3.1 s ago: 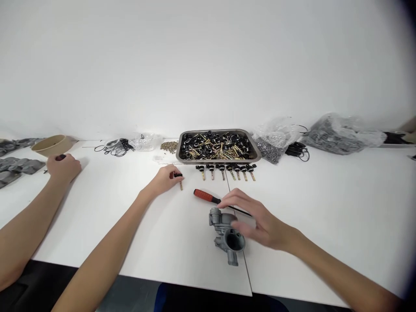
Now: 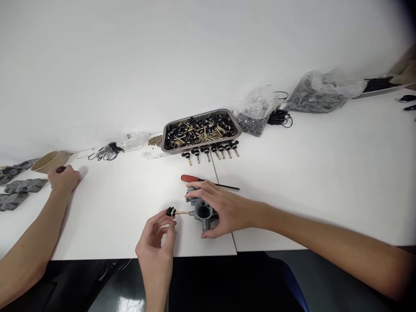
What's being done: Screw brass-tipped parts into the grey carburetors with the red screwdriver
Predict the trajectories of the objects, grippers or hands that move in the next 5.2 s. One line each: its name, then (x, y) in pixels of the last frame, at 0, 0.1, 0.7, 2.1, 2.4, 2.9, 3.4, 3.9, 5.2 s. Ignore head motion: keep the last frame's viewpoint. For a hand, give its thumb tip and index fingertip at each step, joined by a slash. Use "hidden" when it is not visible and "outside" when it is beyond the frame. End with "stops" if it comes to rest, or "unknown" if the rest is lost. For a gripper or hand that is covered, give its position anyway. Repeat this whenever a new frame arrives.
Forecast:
grey carburetor: (202, 210) (202, 209) (202, 208) (201, 208) (201, 208) (201, 208) (201, 208) (203, 208) (207, 195)
brass shaft with black head: (177, 212) (178, 212) (191, 210) (190, 211) (190, 211) (191, 210) (190, 212) (190, 212) (196, 198)
red screwdriver: (198, 180) (198, 180) (198, 180) (198, 180) (198, 180) (198, 180) (198, 180) (202, 180) (126, 154)
left hand: (175, 220)/(166, 212) (173, 220)/(168, 215) (185, 212)/(184, 209) (182, 212)/(183, 210) (182, 213)/(180, 209) (186, 212)/(187, 208) (178, 204)/(179, 198) (198, 183)/(199, 177) (125, 155)/(122, 156)
right hand: (205, 237)/(186, 198) (205, 237)/(186, 199) (205, 237)/(187, 199) (205, 238)/(187, 201) (205, 238)/(187, 202) (205, 237)/(187, 201) (207, 241)/(186, 198) (220, 163)/(215, 160) (215, 218)/(193, 179)

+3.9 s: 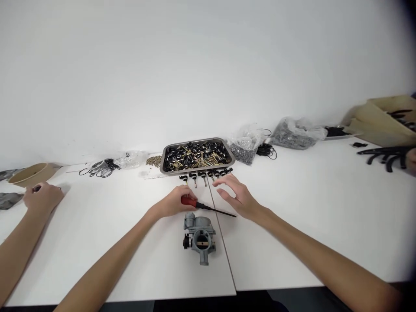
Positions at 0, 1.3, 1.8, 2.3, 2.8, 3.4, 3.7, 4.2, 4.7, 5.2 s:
grey carburetor: (200, 237) (205, 222) stops
brass shaft with black head: (188, 242) (195, 225) stops
red screwdriver: (200, 205) (124, 172) (119, 178) (122, 177) (123, 177) (123, 177) (124, 177) stops
round brass disc: hidden hidden hidden hidden hidden (175, 155) (190, 175) (204, 219) (206, 219) (207, 221)
left hand: (197, 209)/(197, 202) (122, 174)/(119, 174) (119, 175)/(113, 180) (122, 174)/(119, 176) stops
right hand: (219, 191)/(214, 187) (213, 249)/(193, 204) (187, 159)/(185, 159) (179, 166)/(175, 164) (174, 163)/(176, 166) (171, 154)/(172, 155) (187, 174)/(184, 172) (201, 213)/(199, 222) (206, 220)/(198, 222) (205, 218)/(193, 223)

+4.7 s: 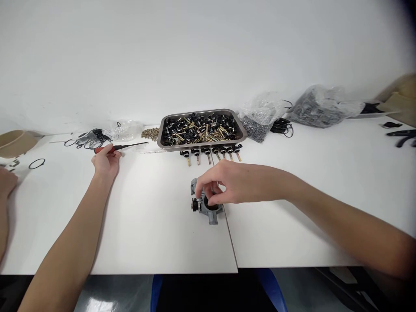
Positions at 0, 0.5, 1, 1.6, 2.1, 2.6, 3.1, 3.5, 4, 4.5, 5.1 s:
red screwdriver: (116, 148) (117, 148) (116, 148) (116, 148) (112, 139) (153, 149) stops
left hand: (114, 146)/(109, 147) (115, 147)/(110, 148) (114, 147)/(110, 148) (113, 147)/(108, 148) (109, 138)/(103, 139) (148, 144)/(148, 145) (153, 146)/(156, 147) stops
right hand: (212, 202)/(202, 203) (210, 199)/(195, 204) (208, 203)/(192, 197) (208, 201)/(194, 201) (200, 198)/(185, 183) (192, 168)/(195, 159) (191, 167)/(197, 165) (193, 166)/(198, 162) (195, 164)/(193, 158) stops

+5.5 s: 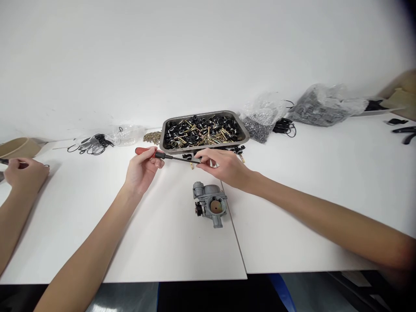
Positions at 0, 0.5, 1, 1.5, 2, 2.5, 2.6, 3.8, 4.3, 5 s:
red screwdriver: (159, 154) (160, 154) (161, 154) (159, 154) (157, 153) (157, 154) (157, 154) (156, 153) (135, 144) (158, 147)
left hand: (155, 149)/(157, 151) (157, 147)/(160, 150) (158, 149)/(160, 147) (154, 148)/(157, 149) (152, 147)/(154, 147) (151, 148)/(155, 148) (152, 148)/(155, 148) (152, 148)/(155, 147) (130, 139)/(133, 139) unknown
right hand: (200, 164)/(197, 160) (202, 165)/(194, 165) (200, 172)/(194, 163) (218, 172)/(221, 176) (220, 202)/(233, 211) (221, 195)/(230, 202) (223, 190)/(229, 196) (214, 201)/(213, 193) (237, 219)/(198, 183) (229, 225)/(197, 210)

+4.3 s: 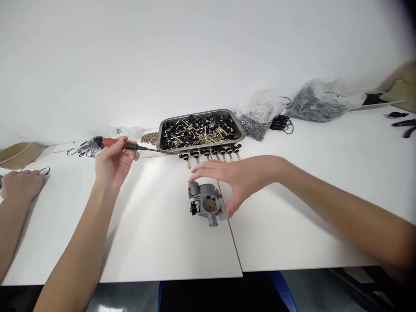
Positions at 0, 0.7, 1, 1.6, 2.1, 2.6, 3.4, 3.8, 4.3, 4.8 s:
red screwdriver: (129, 146) (148, 147) (166, 149) (184, 158) (201, 161) hidden (214, 165) (216, 169) (211, 175) (210, 174)
right hand: (229, 217)/(192, 183) (223, 224)/(191, 209) (222, 222)/(191, 211) (222, 222)/(191, 210) (227, 219)/(191, 196) (211, 200)/(213, 194) (208, 202)/(207, 196) stops

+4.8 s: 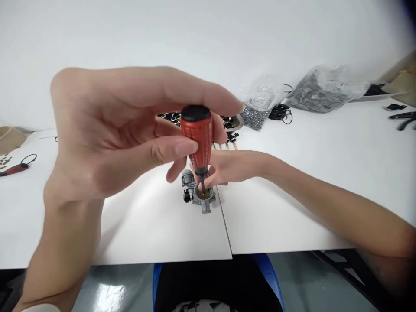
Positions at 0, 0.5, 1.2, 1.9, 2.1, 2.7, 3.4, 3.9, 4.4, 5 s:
red screwdriver: (199, 147) hidden hidden hidden (206, 139) hidden hidden hidden hidden hidden

